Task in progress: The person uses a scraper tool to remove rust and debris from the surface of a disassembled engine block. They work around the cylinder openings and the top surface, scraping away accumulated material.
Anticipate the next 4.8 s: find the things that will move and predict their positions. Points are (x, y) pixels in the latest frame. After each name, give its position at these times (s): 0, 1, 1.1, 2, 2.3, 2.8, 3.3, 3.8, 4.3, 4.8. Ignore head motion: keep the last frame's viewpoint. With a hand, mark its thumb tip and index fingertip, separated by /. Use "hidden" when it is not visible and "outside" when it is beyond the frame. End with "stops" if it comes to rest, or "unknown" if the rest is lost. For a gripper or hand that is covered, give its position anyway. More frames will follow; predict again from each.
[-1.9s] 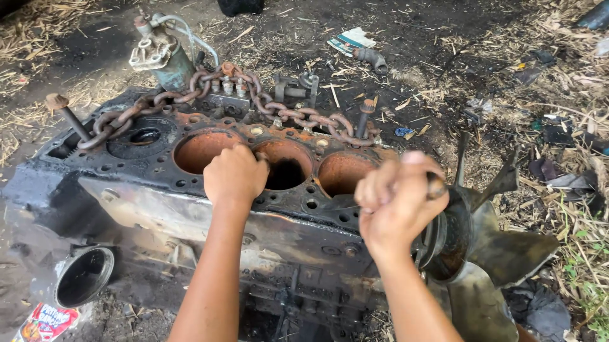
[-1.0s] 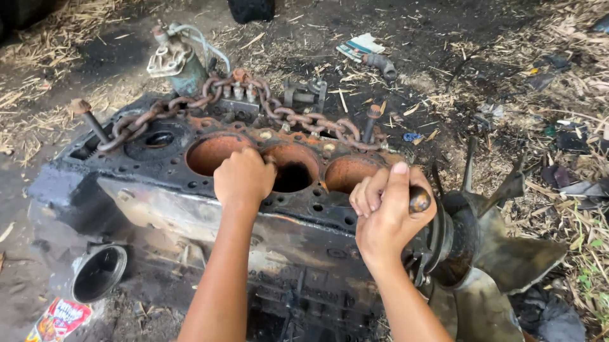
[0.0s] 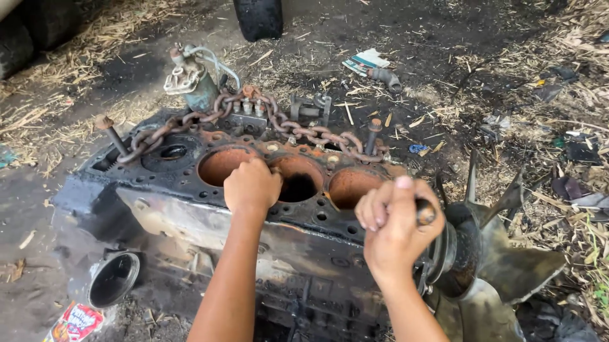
metal scraper with yellow-brown handle: (385, 214) (366, 218) (361, 220) (361, 213) (335, 203) (399, 213) (397, 215) (392, 210) (385, 204) (399, 222)
right hand: (400, 178)/(394, 212) (377, 190)/(378, 222) (372, 190)/(372, 223) (367, 178)/(361, 210) (333, 184)/(329, 210) (420, 173)/(396, 214) (426, 172)/(416, 206) (414, 166)/(394, 192) (407, 161)/(398, 202) (435, 175)/(418, 206)

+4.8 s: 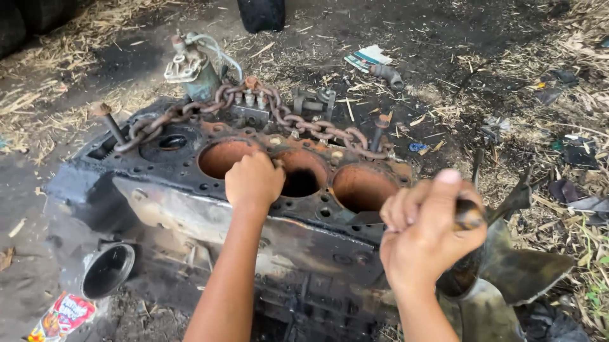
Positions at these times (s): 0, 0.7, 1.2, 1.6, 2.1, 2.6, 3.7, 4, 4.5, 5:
metal scraper with yellow-brown handle: (411, 218) (396, 200) (401, 199) (398, 195) (388, 194) (409, 197) (397, 196) (395, 198) (404, 201) (386, 193)
right hand: (450, 172)/(432, 202) (436, 157)/(426, 183) (447, 150)/(433, 185) (439, 143)/(427, 178) (416, 145)/(414, 175) (448, 143)/(432, 193) (424, 152)/(419, 188) (425, 154)/(420, 192) (438, 154)/(428, 193) (412, 148)/(409, 174)

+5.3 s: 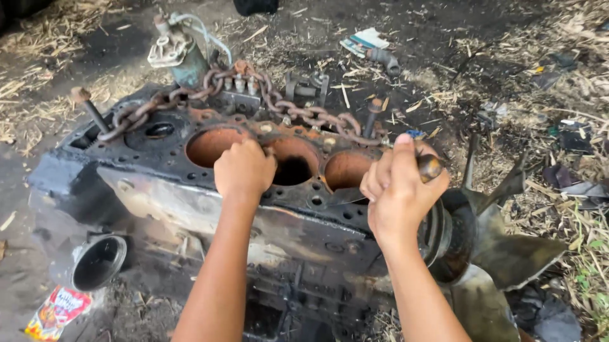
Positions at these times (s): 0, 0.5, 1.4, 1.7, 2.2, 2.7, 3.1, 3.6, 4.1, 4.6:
metal scraper with yellow-brown handle: (381, 187) (388, 191) (380, 195) (380, 192) (377, 197) (399, 199) (408, 195) (399, 187) (385, 181) (392, 179)
right hand: (407, 138)/(399, 170) (422, 141)/(414, 172) (401, 145)/(391, 175) (401, 142)/(393, 172) (399, 147)/(392, 183) (440, 147)/(423, 191) (446, 142)/(430, 185) (413, 146)/(421, 158) (413, 131)/(408, 172) (414, 129)/(408, 164)

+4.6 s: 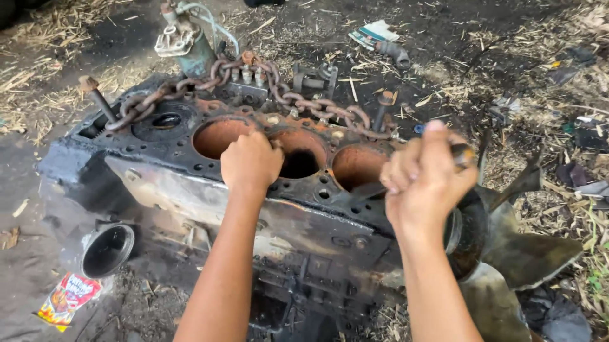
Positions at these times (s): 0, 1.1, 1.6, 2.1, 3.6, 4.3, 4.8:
metal scraper with yellow-brown handle: (404, 177) (401, 176) (385, 185) (390, 159) (342, 125) (347, 115) (341, 125)
right hand: (430, 125)/(422, 161) (416, 126)/(416, 168) (386, 166)/(370, 185) (424, 118)/(414, 120) (357, 59)/(345, 79) (373, 49)/(356, 69) (351, 62)/(340, 84)

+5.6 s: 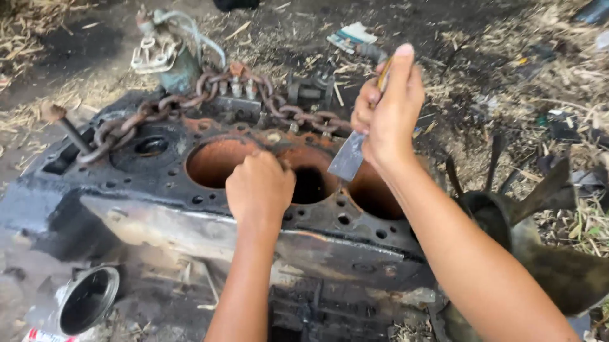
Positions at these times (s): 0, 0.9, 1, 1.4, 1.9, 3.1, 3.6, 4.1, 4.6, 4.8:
metal scraper with yellow-brown handle: (364, 123) (364, 124) (349, 145) (352, 143) (351, 149) (346, 147) (358, 132) (351, 147) (340, 152) (347, 150)
right hand: (410, 49)/(382, 67) (407, 49)/(380, 69) (358, 72)/(343, 95) (375, 67)/(355, 90) (359, 74)/(345, 98) (360, 73)/(344, 98) (391, 56)/(366, 81) (362, 73)/(349, 106) (343, 79)/(333, 109) (357, 74)/(345, 106)

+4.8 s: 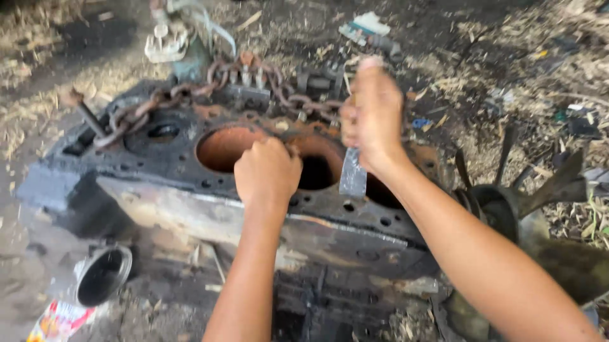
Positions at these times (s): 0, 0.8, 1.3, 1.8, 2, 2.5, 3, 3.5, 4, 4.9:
metal scraper with yellow-brown handle: (356, 138) (363, 115) (354, 131) (351, 134) (358, 128) (359, 119) (353, 129) (353, 133) (349, 134) (357, 131)
right hand: (368, 61)/(355, 94) (397, 38)/(375, 72) (373, 52)/(360, 93) (360, 60)/(347, 92) (388, 47)/(365, 93) (397, 38)/(369, 75) (366, 50)/(353, 86) (363, 59)/(350, 90) (366, 58)/(348, 87) (373, 51)/(357, 86)

